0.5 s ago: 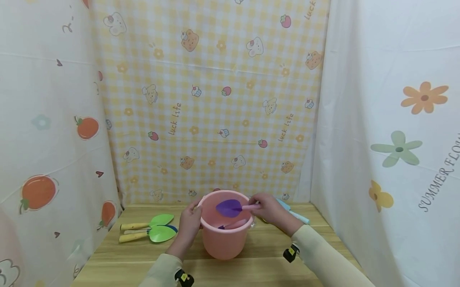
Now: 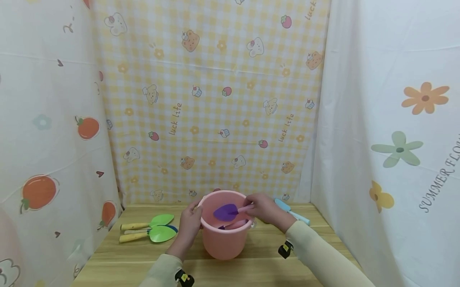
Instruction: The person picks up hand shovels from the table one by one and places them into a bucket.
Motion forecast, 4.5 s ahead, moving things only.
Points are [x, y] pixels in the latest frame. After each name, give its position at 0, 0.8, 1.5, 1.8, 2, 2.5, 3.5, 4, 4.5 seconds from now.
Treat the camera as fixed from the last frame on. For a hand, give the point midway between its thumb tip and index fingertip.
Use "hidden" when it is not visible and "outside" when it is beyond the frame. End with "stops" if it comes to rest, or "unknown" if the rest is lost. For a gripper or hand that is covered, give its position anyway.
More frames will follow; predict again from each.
purple shovel with pink handle: [233, 211] [230, 214] [226, 217] [225, 219] [225, 220] stops
right hand: [240, 212] [237, 214] [230, 215] [229, 218] [228, 218] [227, 219] [232, 218] [231, 217] [229, 214]

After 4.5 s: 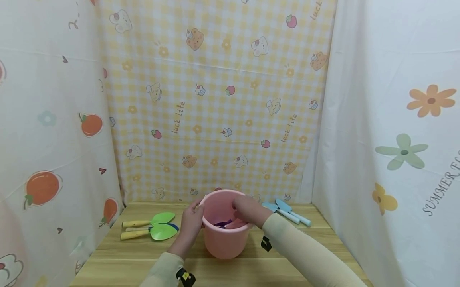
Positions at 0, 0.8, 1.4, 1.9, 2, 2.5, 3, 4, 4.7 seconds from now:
right hand: [231, 214] [233, 204] [253, 200] [277, 213] [280, 215] [281, 222] [277, 226] [277, 230] [278, 231]

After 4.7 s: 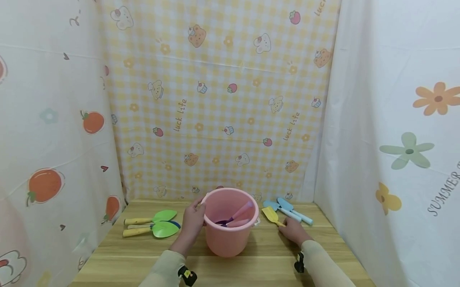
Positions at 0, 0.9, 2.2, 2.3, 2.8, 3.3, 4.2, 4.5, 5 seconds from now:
yellow square shovel: [277, 222] [276, 221] [265, 203] [265, 201] [262, 197] [261, 195] [256, 196] [253, 196] [249, 200]
right hand: [280, 230] [278, 229] [270, 211] [269, 210] [267, 206] [265, 202] [261, 202] [259, 204] [255, 207]

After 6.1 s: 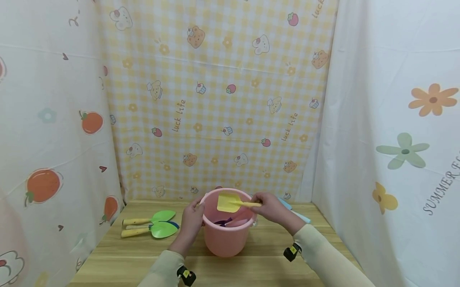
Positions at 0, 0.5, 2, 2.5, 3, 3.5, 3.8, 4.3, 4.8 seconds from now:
yellow square shovel: [240, 204] [237, 207] [230, 216] [228, 218] [228, 221] [228, 223] stops
right hand: [247, 209] [243, 212] [234, 217] [230, 221] [230, 221] [231, 220] [230, 219] [241, 203] [265, 201]

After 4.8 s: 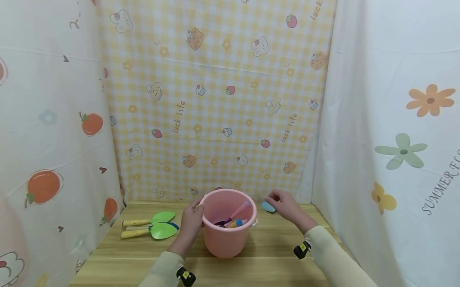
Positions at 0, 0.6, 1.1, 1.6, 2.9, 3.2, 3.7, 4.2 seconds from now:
light blue shovel with white handle: [271, 208] [271, 208] [271, 208] [271, 208] [281, 212] [281, 212] [280, 211] [277, 207]
right hand: [264, 202] [283, 208] [284, 211] [284, 219] [283, 221] [282, 218] [279, 217] [277, 213]

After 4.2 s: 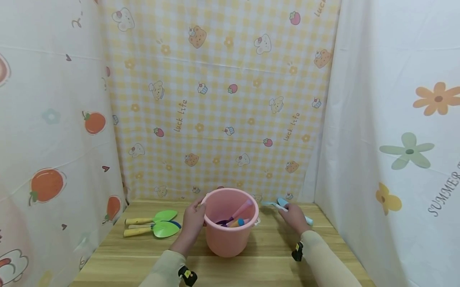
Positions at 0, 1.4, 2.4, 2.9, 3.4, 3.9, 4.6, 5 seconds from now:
light blue shovel with white handle: [279, 207] [266, 192] [259, 188] [252, 193] [247, 195] [242, 197] [235, 201] [231, 205]
right hand: [279, 212] [271, 201] [264, 196] [257, 200] [253, 202] [247, 203] [241, 206] [235, 209]

